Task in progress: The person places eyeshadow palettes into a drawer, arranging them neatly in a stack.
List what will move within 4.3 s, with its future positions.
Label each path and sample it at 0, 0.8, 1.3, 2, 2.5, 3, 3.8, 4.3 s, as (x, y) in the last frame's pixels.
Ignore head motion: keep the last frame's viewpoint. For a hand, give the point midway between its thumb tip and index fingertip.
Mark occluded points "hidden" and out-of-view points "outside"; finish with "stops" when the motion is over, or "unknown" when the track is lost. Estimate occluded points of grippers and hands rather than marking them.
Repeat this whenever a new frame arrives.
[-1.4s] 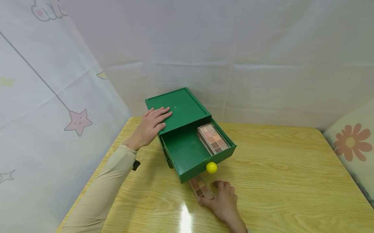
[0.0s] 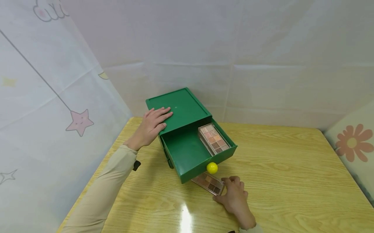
orange and brown eyeshadow palette: (208, 183) (208, 182) (208, 180) (219, 173) (231, 169) (241, 167) (262, 164) (267, 161)
right hand: (212, 189) (212, 188) (211, 184) (220, 176) (233, 173) (246, 170) (267, 166) (273, 164)

